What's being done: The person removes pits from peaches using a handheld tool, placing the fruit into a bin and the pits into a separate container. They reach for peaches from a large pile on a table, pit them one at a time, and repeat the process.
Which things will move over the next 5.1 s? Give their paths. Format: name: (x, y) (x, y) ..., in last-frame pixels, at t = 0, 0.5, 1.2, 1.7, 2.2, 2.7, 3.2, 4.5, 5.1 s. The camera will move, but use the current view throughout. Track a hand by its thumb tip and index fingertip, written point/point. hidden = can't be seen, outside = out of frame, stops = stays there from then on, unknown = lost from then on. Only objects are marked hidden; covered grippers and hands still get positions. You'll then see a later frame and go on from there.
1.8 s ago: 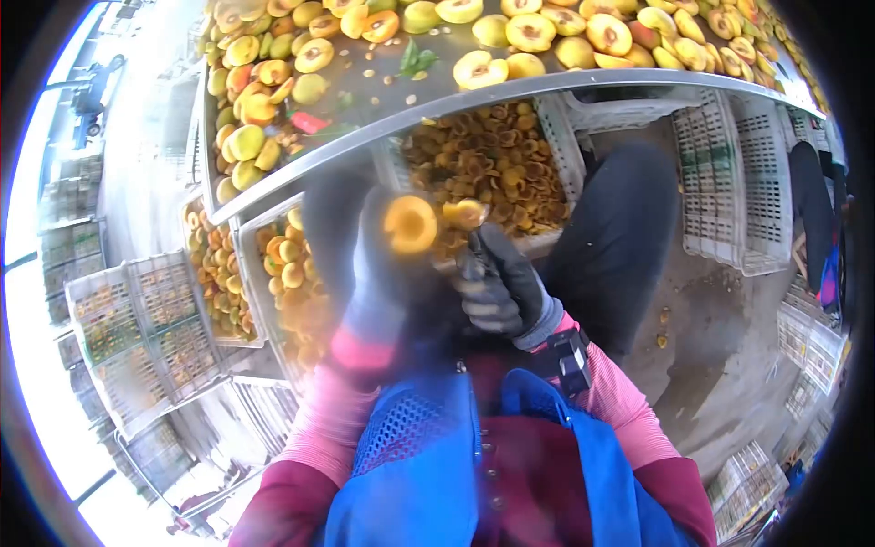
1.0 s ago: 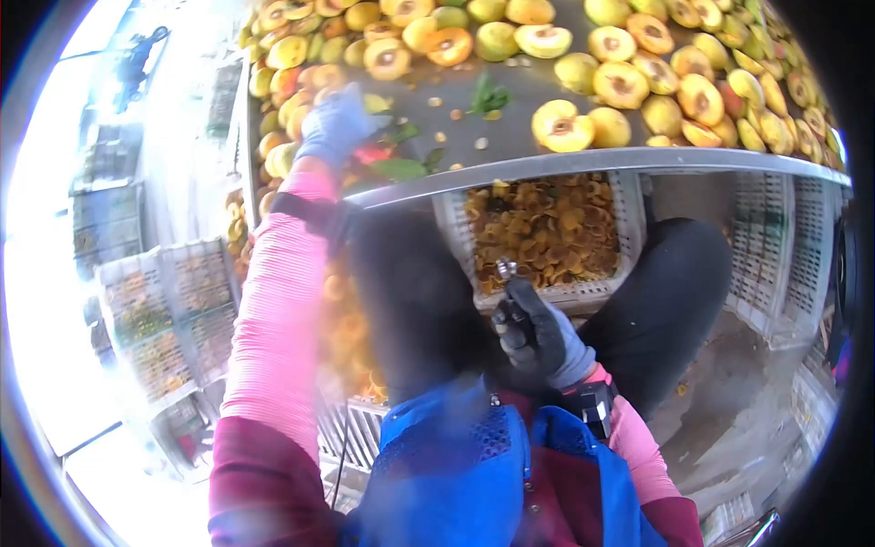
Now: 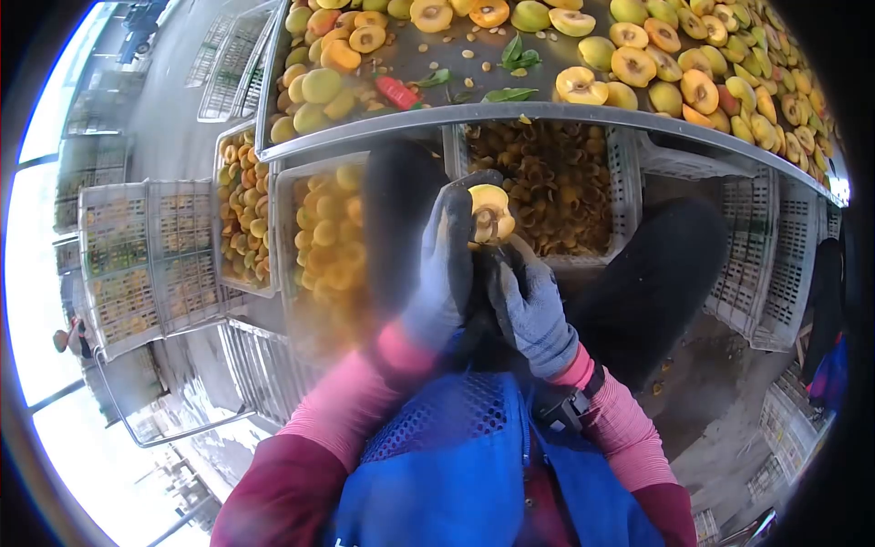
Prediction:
metal loop pitting tool with black handle: (492, 246) (505, 243) (509, 259) (508, 245) (534, 220) (612, 179) (534, 233) (537, 269) (544, 242)
small yellow-green peach half: (488, 212) (511, 214) (501, 226) (442, 230) hidden hidden hidden hidden hidden
large yellow peach half: (581, 86) (581, 86) (581, 86) (581, 86) (581, 86) (576, 109) (535, 202) (534, 227) (452, 227)
left hand: (451, 191)/(489, 180) (472, 194)/(499, 186) (500, 210)/(516, 214) (450, 216)/(443, 196) (490, 108)/(477, 85) (591, 100)/(561, 83) (535, 193)/(532, 170) (551, 213)/(556, 210) (459, 214)/(452, 196)
right hand: (499, 276)/(501, 241) (507, 269)/(510, 228) (528, 252)/(523, 296) (532, 243)/(506, 286) (542, 220)/(531, 244) (594, 191)/(577, 188) (535, 255)/(541, 238) (554, 255)/(537, 293) (555, 240)/(546, 268)

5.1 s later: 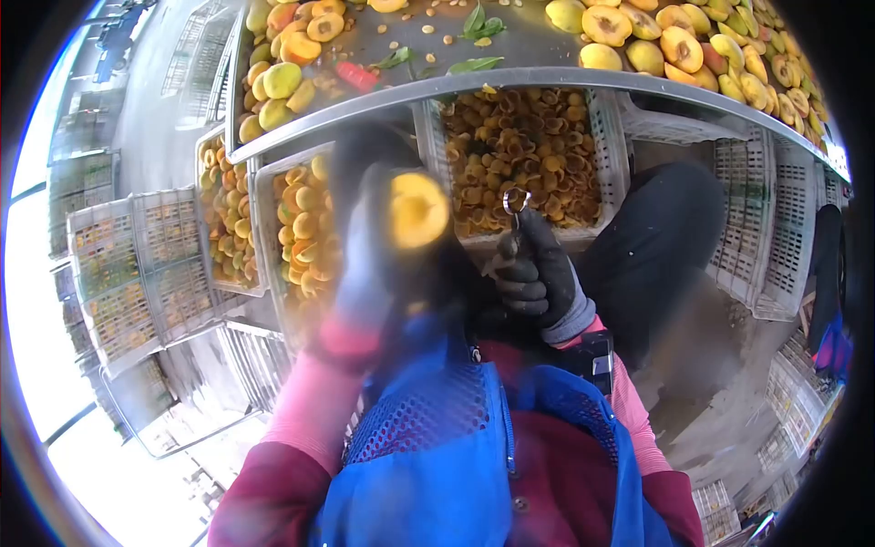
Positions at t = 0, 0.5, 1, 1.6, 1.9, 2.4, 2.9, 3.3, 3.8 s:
metal loop pitting tool with black handle: (517, 217) (729, 28) outside outside outside (568, 119) (525, 170) (492, 229) (496, 236)
pale yellow peach half: hidden hidden hidden outside outside (520, 148) (473, 177) (488, 188) (488, 198)
deep orange peach half: hidden hidden outside (413, 71) stops
yellow peach half with brown pit: hidden (607, 25) (607, 25) (586, 64) (587, 45) stops
left hand: (416, 197)/(412, 178) (298, 80)/(289, 77) outside outside outside (527, 179)/(483, 94) (467, 179)/(464, 162) (496, 207)/(488, 170) (485, 214)/(467, 172)
right hand: (529, 215)/(519, 246) (711, 33)/(707, 56) outside outside outside (563, 161)/(530, 126) (507, 207)/(512, 184) (492, 243)/(504, 224) (496, 252)/(513, 234)

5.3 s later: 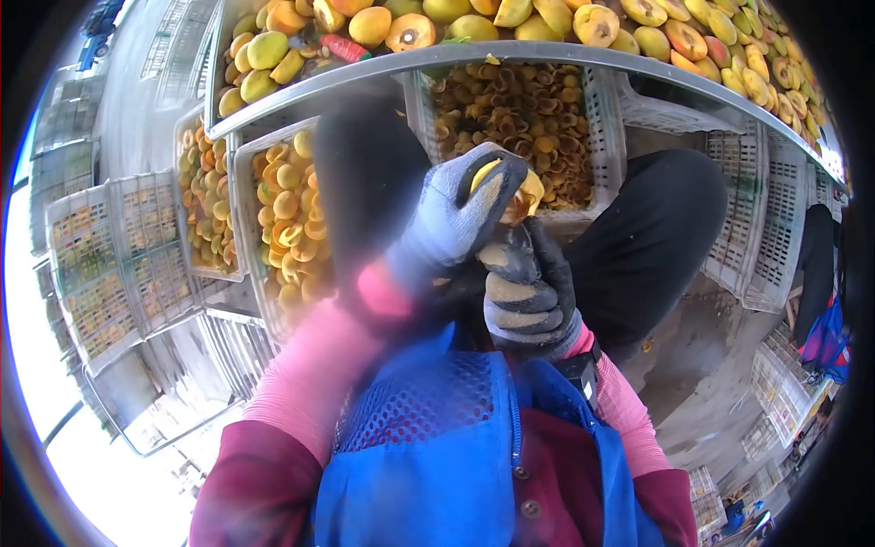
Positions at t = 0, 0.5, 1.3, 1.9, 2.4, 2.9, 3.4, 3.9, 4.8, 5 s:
metal loop pitting tool with black handle: (517, 230) (504, 226) (498, 186) (525, 157) (508, 107) (513, 154) (515, 172) (515, 209) (516, 165) (529, 148)
pale yellow peach half: (509, 185) (488, 181) hidden hidden hidden hidden hidden hidden hidden hidden
deep orange peach half: (410, 34) (410, 34) (410, 34) (418, 32) (486, 70) (508, 124) (532, 145) (522, 178) hidden hidden
small orange peach half: (370, 26) (370, 26) (370, 26) (370, 26) (370, 26) (370, 26) (370, 26) (370, 26) (370, 26) (381, 6)
left hand: (517, 184)/(519, 166) (490, 170)/(486, 152) (414, 32)/outside (421, 36)/(406, 12) (482, 68)/(478, 50) (478, 113)/(464, 79) (529, 114)/(540, 110) (520, 150)/(531, 145) (386, 26)/(358, 7) (385, 14)/outside
right hand: (532, 219)/(538, 268) (520, 210)/(511, 261) (513, 179)/(494, 207) (535, 157)/(510, 190) (519, 122)/(491, 127) (510, 176)/(519, 155) (514, 203)/(487, 214) (529, 198)/(524, 239) (528, 162)/(504, 194) (542, 145)/(518, 177)

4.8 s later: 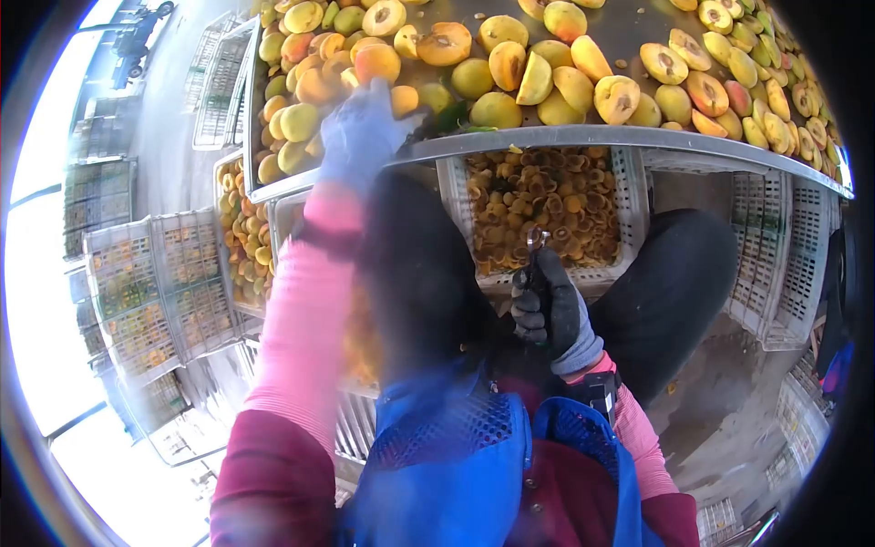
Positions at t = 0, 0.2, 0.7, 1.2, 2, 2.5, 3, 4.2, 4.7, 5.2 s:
metal loop pitting tool with black handle: (536, 254) (550, 237) (512, 254) (518, 294) (524, 300) (522, 253) (504, 212) (567, 244) (526, 268) (513, 300)
small orange peach half: (402, 100) (406, 84) (505, 223) (521, 265) (345, 262) hidden hidden hidden hidden hidden
green-skinned peach half: (432, 98) (432, 98) (432, 98) (432, 98) (432, 98) (432, 98) (473, 174) (508, 272) (493, 270) (509, 268)
left hand: (411, 109)/(383, 87) (410, 96)/(403, 76) (494, 214)/(498, 200) (507, 238)/(522, 234) (320, 248)/(329, 231) (448, 111)/(423, 66) (489, 212)/(475, 151) (520, 259)/(518, 222) (465, 247)/(495, 237) (501, 265)/(502, 247)
right hand: (547, 251)/(524, 283) (561, 233)/(538, 265) (514, 277)/(521, 249) (514, 314)/(525, 296) (540, 288)/(526, 329) (540, 245)/(515, 280) (523, 213)/(494, 248) (541, 276)/(549, 260) (518, 299)/(510, 280) (514, 323)/(518, 297)

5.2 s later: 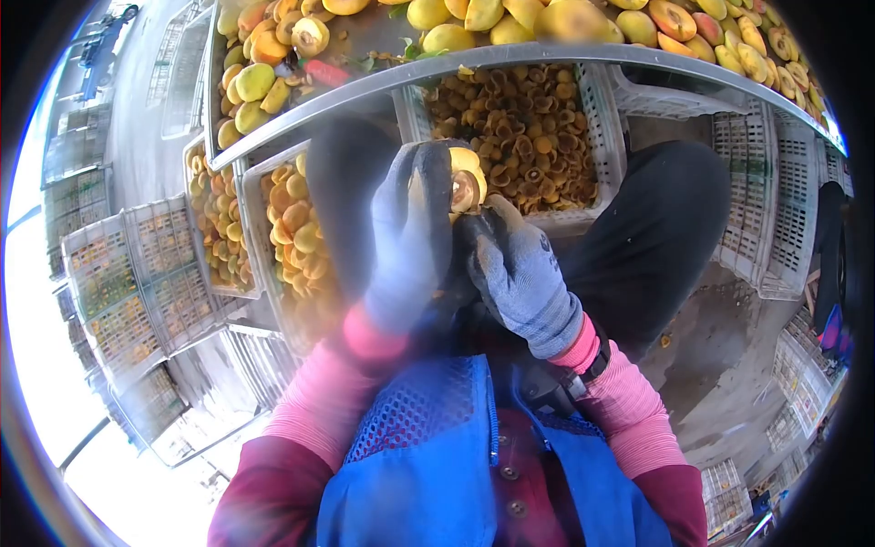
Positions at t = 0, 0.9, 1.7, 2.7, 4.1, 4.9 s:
metal loop pitting tool with black handle: (469, 213) (464, 249) (489, 215) (499, 138) (463, 204) (478, 218)
green-skinned peach half: (462, 179) (448, 189) (429, 206) hidden hidden hidden
yellow peach half: (310, 36) (310, 36) (310, 36) (343, 38) (443, 169) (356, 209)
left hand: (451, 176)/(452, 157) (464, 188)/(462, 171) (411, 196)/(412, 171) (355, 38)/(343, 27) (453, 156)/(463, 142) (358, 197)/(344, 170)
right hand: (472, 238)/(475, 212) (482, 223)/(472, 282) (509, 207)/(483, 250) (520, 138)/(496, 179) (468, 213)/(448, 242) (492, 204)/(476, 254)

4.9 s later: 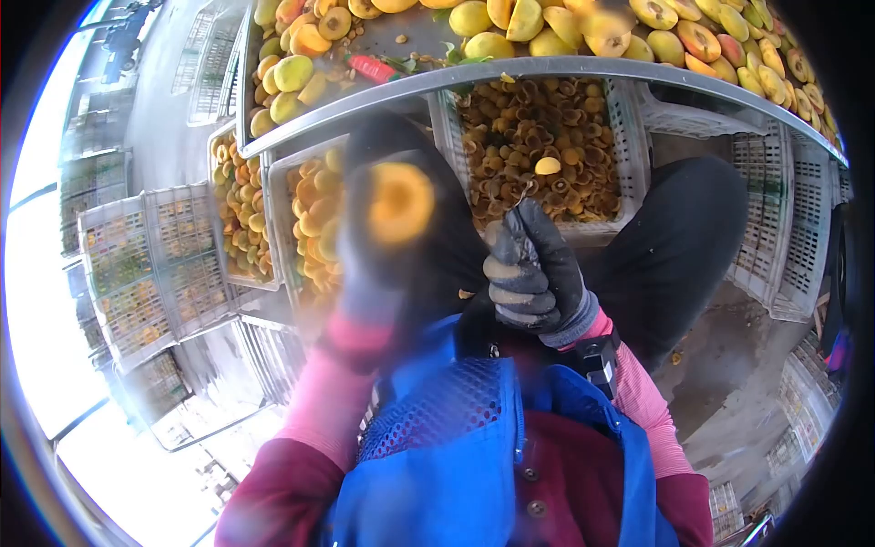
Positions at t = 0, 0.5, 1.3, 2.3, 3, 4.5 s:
metal loop pitting tool with black handle: (518, 219) (508, 189) (526, 164) (496, 175) (506, 218) (531, 173)
orange-fleshed peach half: hidden (309, 33) hidden (479, 137) (509, 180) hidden
left hand: (403, 190)/(390, 163) (299, 66)/(274, 69) (387, 13)/outside (460, 124)/(461, 110) (492, 168)/(506, 145) outside
right hand: (531, 206)/(516, 252) (524, 181)/(508, 221) (540, 163)/(521, 198) (496, 197)/(496, 176) (506, 236)/(496, 213) (541, 169)/(520, 198)

